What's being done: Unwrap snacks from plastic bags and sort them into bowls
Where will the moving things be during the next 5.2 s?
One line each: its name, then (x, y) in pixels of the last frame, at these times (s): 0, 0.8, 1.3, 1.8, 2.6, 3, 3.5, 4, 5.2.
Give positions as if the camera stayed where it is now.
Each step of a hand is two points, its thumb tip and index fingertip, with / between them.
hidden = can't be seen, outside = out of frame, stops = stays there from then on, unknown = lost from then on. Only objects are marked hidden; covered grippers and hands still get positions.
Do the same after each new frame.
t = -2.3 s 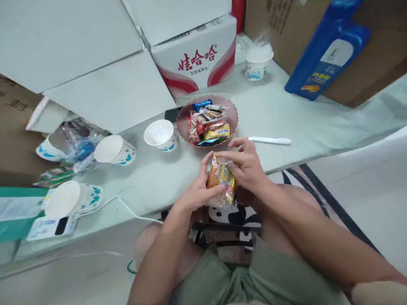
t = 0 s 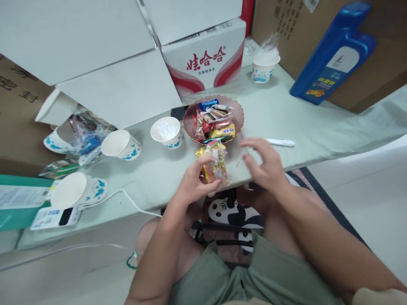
bunch of yellow snack bars: (213, 164) (203, 159) (174, 149) (195, 171) (218, 167) (220, 165) (225, 166) (223, 170) (218, 162)
clear plastic wrap of the yellow snacks: (215, 167) (204, 162) (177, 153) (197, 173) (213, 170) (215, 168) (217, 172) (213, 178) (203, 172)
white utility knife: (273, 141) (219, 165) (227, 172) (253, 158) (265, 149) stops
left hand: (219, 181)/(215, 161) (211, 173)/(204, 160) (188, 162)/(162, 150) (198, 177)/(188, 159) (172, 163)/(171, 169) (202, 174)/(203, 172) (199, 171)/(200, 170) (197, 154)/(193, 162) (207, 174)/(201, 152)
right hand: (245, 154)/(238, 146) (219, 173)/(217, 177) (227, 176)/(226, 178) (256, 160)/(254, 158) (238, 159)/(232, 162) (224, 175)/(221, 178) (225, 191)/(229, 194) (224, 179)/(202, 168) (211, 175)/(211, 146)

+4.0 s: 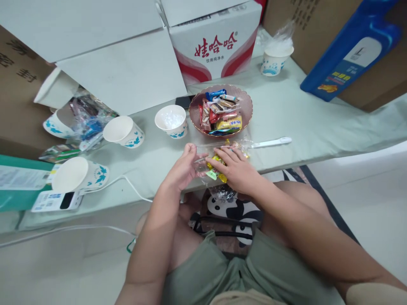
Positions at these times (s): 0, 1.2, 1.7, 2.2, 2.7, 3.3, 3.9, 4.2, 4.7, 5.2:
bunch of yellow snack bars: (226, 163) (222, 153) (224, 157) (289, 118) (217, 123) (222, 121) stops
clear plastic wrap of the yellow snacks: (216, 169) (208, 162) (201, 165) (205, 159) (203, 165) (201, 162) (202, 184) (204, 173) (201, 165) (208, 167)
left hand: (202, 143)/(197, 152) (213, 163)/(206, 141) (193, 164)/(195, 140) (169, 166)/(174, 148) (168, 165)/(174, 150) (173, 159)/(176, 147) (162, 141)/(179, 162) (170, 141)/(175, 154) (149, 131)/(165, 144) (161, 139)/(166, 146)
right hand: (227, 171)/(205, 159) (215, 165)/(217, 136) (227, 143)/(229, 138) (323, 106)/(312, 105) (222, 126)/(219, 95) (241, 117)/(237, 100) (211, 167)/(209, 150) (228, 156)/(230, 155) (225, 159)/(227, 158) (244, 140)/(240, 142)

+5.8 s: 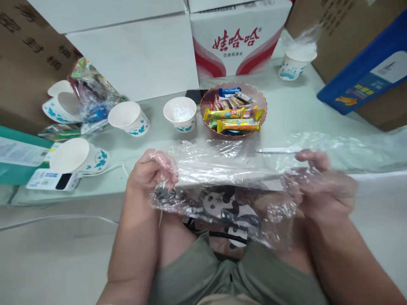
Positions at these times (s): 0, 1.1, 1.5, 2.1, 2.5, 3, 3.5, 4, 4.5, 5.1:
clear plastic wrap of the yellow snacks: (229, 186) (225, 172) (203, 202) (227, 152) (226, 165) (213, 166) (223, 179) (221, 172) (227, 167) (223, 171)
left hand: (164, 165)/(164, 172) (200, 160)/(195, 153) (191, 183)/(202, 160) (224, 165)/(217, 150) (219, 154)/(219, 149) (216, 150)/(208, 154) (220, 168)/(219, 145) (224, 182)/(223, 156) (226, 166)/(218, 158) (209, 160)/(207, 161)
right hand: (305, 187)/(304, 191) (262, 166)/(258, 182) (220, 185)/(216, 158) (236, 157)/(240, 162) (237, 163)/(227, 158) (221, 166)/(227, 152) (245, 151)/(254, 143) (228, 175)/(222, 171) (231, 165)/(229, 163) (240, 164)/(239, 169)

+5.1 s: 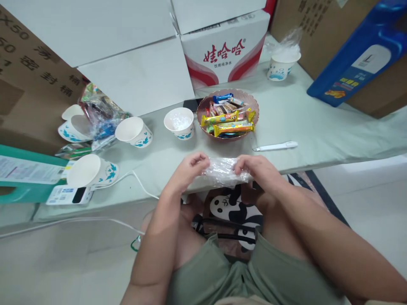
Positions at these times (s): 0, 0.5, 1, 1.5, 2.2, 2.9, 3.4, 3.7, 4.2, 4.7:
clear plastic wrap of the yellow snacks: (223, 171) (224, 168) (198, 125) hidden hidden (175, 121) stops
white utility knife: (275, 147) (275, 147) (275, 147) (275, 147) (275, 147) (275, 147) (275, 147) (275, 147) (275, 147) (285, 145)
bunch of blue snack packets: (104, 130) (104, 130) (104, 130) (104, 130) (104, 130) (199, 152) (220, 171) (217, 161) (222, 163) (220, 163)
clear plastic wrap of the blue snacks: (103, 128) (103, 128) (103, 128) (103, 128) (103, 128) (200, 152) (222, 174) (217, 166) (223, 164) (219, 162)
left hand: (209, 162)/(208, 164) (227, 166)/(224, 162) (181, 152)/(181, 150) (164, 157)/(163, 158) (122, 160)/(123, 167) (150, 151)/(160, 141) (210, 159)/(210, 151) (221, 165)/(224, 160) (221, 157)/(220, 159) (223, 151)/(217, 152)
right hand: (237, 162)/(238, 168) (225, 170)/(222, 166) (202, 130)/(200, 128) (158, 116)/(164, 119) (110, 142)/(90, 130) (182, 168)/(180, 147) (221, 179)/(215, 160) (219, 163)/(220, 164) (243, 150)/(244, 149) (278, 147)/(275, 145)

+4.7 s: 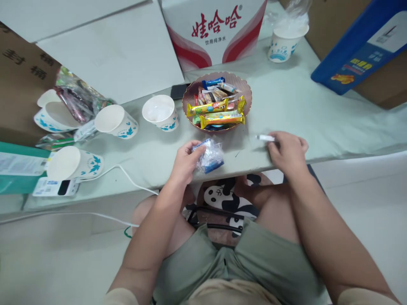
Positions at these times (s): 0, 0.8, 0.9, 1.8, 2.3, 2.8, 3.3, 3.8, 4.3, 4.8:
white utility knife: (277, 140) (253, 150) (247, 149) (235, 154) (263, 149) (267, 151) stops
bunch of blue snack packets: (210, 157) (227, 146) (221, 144) (204, 138) (209, 157) (207, 157) (214, 154) (213, 158) (218, 154) (216, 154)
clear plastic wrap of the blue snacks: (209, 155) (231, 147) (226, 145) (208, 140) (210, 157) (205, 156) (215, 151) (214, 155) stops
left hand: (207, 146)/(202, 147) (232, 156)/(211, 137) (228, 151)/(206, 135) (210, 148)/(195, 133) (219, 170)/(201, 147) (188, 150)/(190, 152) (180, 149)/(173, 142) (194, 168)/(196, 171) (205, 173)/(203, 157) (188, 145)/(187, 152)
right hand: (269, 142)/(267, 139) (237, 146)/(245, 150) (230, 149)/(237, 153) (236, 156)/(228, 154) (254, 150)/(253, 142) (220, 165)/(218, 164) (256, 153)/(252, 145) (224, 171)/(222, 176) (221, 169)/(217, 164) (223, 177)/(217, 178)

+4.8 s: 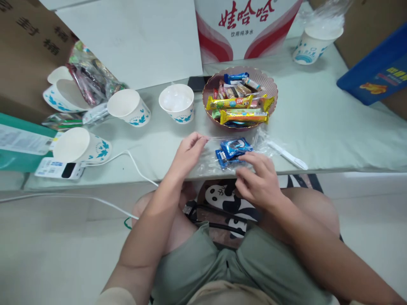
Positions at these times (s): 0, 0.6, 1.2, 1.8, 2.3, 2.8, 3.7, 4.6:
bunch of blue snack packets: (233, 152) (229, 160) (239, 158) (297, 148) (224, 88) (231, 86) stops
clear plastic wrap of the blue snacks: (229, 154) (228, 155) (231, 159) (226, 164) (217, 165) (206, 182) (236, 150) (227, 149)
left hand: (207, 138)/(204, 146) (216, 138)/(209, 146) (220, 139)/(213, 150) (194, 141)/(188, 148) (189, 145)/(186, 154) (190, 153)/(191, 159) (209, 146)/(206, 143) (200, 140)/(188, 130)
right hand: (240, 176)/(233, 176) (224, 168)/(228, 148) (229, 164)/(236, 143) (304, 142)/(299, 130) (236, 105)/(217, 88) (228, 158)/(222, 157) (267, 130)/(268, 134) (267, 141)/(275, 137)

